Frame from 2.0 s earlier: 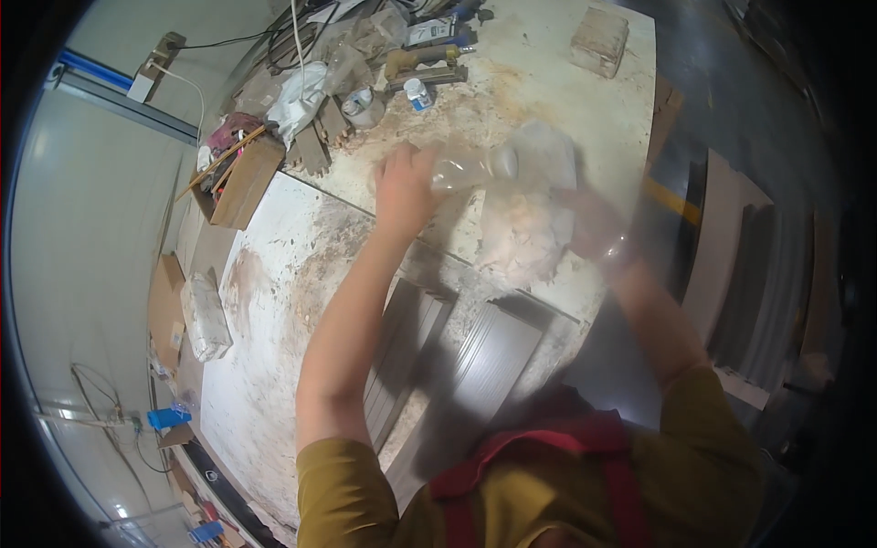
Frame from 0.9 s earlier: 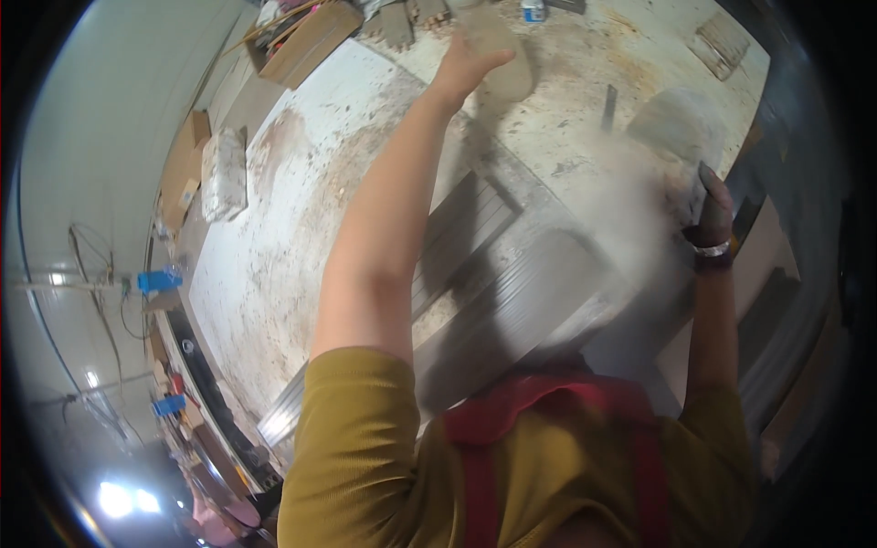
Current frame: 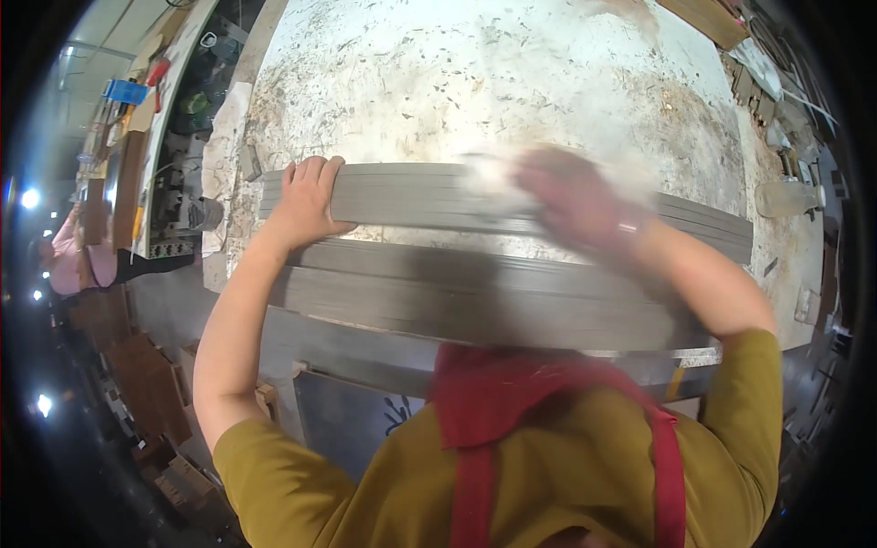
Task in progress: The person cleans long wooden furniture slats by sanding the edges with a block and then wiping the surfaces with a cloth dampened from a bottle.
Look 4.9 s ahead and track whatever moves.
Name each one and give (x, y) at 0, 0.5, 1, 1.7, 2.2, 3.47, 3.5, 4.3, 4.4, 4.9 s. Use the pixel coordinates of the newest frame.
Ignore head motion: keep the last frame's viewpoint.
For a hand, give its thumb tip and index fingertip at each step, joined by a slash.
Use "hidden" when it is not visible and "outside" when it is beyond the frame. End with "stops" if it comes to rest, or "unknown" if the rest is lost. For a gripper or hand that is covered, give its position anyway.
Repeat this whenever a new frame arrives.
white wiping cloth: (514, 185) (404, 159) (311, 165) (326, 162) (450, 161) (717, 226) (715, 228) (762, 270) stops
bundle of grey wooden slats: (500, 200) (462, 197) (456, 200) (516, 201) (557, 208) (549, 208) (551, 208) (574, 205) (561, 206) (601, 214)
left hand: (347, 224)/(339, 158) (360, 219)/(352, 157) (300, 216)/(297, 160) (292, 218)/(289, 162) (289, 219)/(288, 159) (437, 225)/(448, 155) (436, 226)/(447, 156) (435, 227)/(442, 157) (431, 226)/(441, 155) (388, 247)/(401, 127)
right hand: (539, 204)/(519, 182) (450, 189)/(435, 164) (357, 177)/(341, 161) (347, 183)/(339, 175) (434, 182)/(427, 167) (658, 221)/(659, 211) (658, 222)/(658, 211) (753, 235)/(768, 201) (703, 251)/(724, 193) (701, 279)/(712, 188)

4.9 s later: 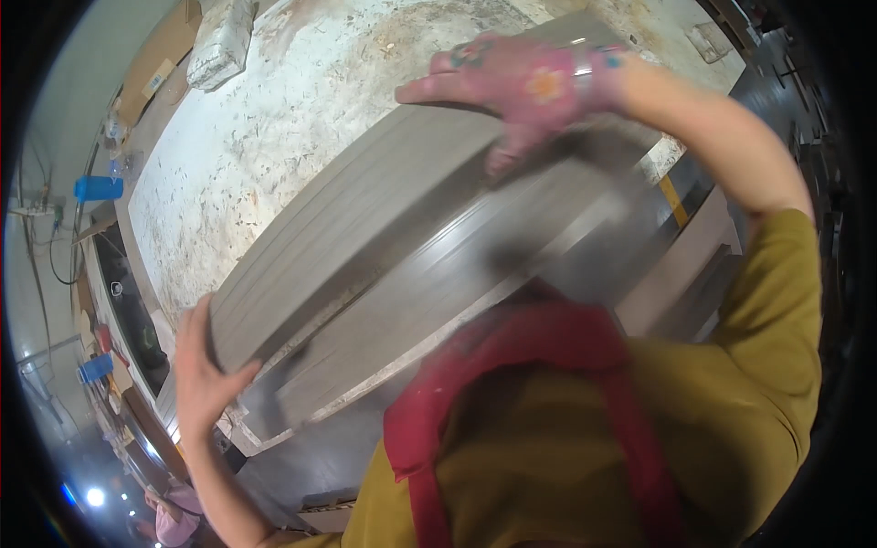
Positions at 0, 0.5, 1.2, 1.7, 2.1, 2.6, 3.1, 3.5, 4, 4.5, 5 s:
bundle of grey wooden slats: (370, 212) (459, 340) (448, 341) (439, 312) (397, 293) (393, 251) (371, 252) (368, 252) (397, 227) (392, 223) (387, 225)
left hand: (259, 370)/(208, 302) (332, 441)/(322, 363) (355, 431)/(326, 353) (337, 406)/(330, 347) (315, 331)/(324, 315) (310, 274)/(310, 260) (365, 378)/(333, 314) (366, 384)/(345, 329) (324, 328)/(300, 250) (310, 314)/(311, 272) (321, 312)/(299, 241)
right hand: (501, 164)/(412, 93) (612, 287)/(544, 215) (609, 277)/(530, 198) (590, 240)/(523, 191) (552, 183)/(519, 169) (510, 144)/(494, 147) (489, 154)/(469, 143) (488, 153)/(468, 138) (472, 156)/(462, 133) (492, 188)/(458, 166) (490, 183)/(420, 136)

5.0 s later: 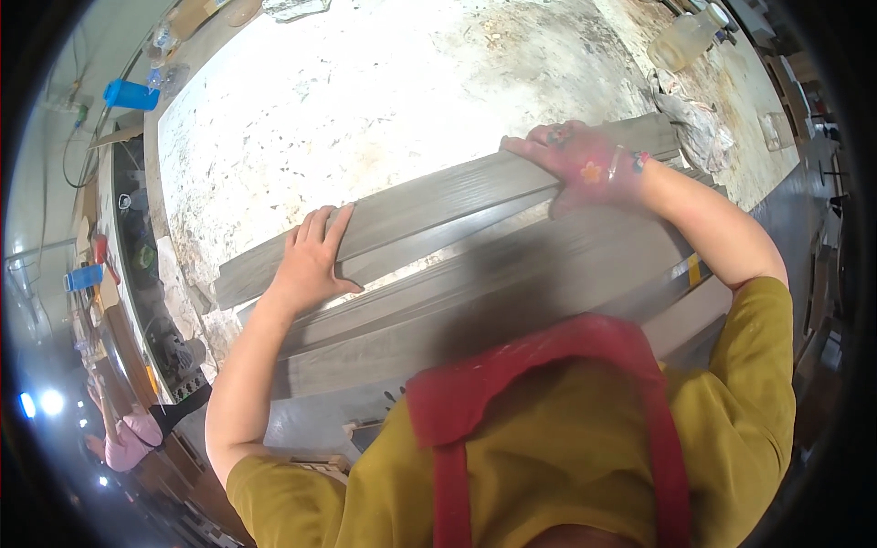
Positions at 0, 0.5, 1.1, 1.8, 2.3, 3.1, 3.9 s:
bundle of grey wooden slats: (438, 212) (453, 210) (497, 310) (436, 306) (400, 301) (313, 304) (400, 304)
stack of grey wooden slats: (473, 301) (473, 301) (473, 301) (473, 301) (445, 273) (376, 235) (449, 252)
left hand: (352, 285)/(349, 207) (361, 284)/(362, 214) (354, 404)/(356, 337) (165, 375)/(168, 339) (214, 353)/(240, 328) (301, 360)/(299, 349) (219, 363)/(227, 337)
right hand: (560, 206)/(509, 139) (560, 189)/(503, 146) (621, 295)/(584, 268) (785, 151)/(762, 128) (617, 207)/(577, 215) (288, 231)/(317, 238) (691, 4)/(650, 9)

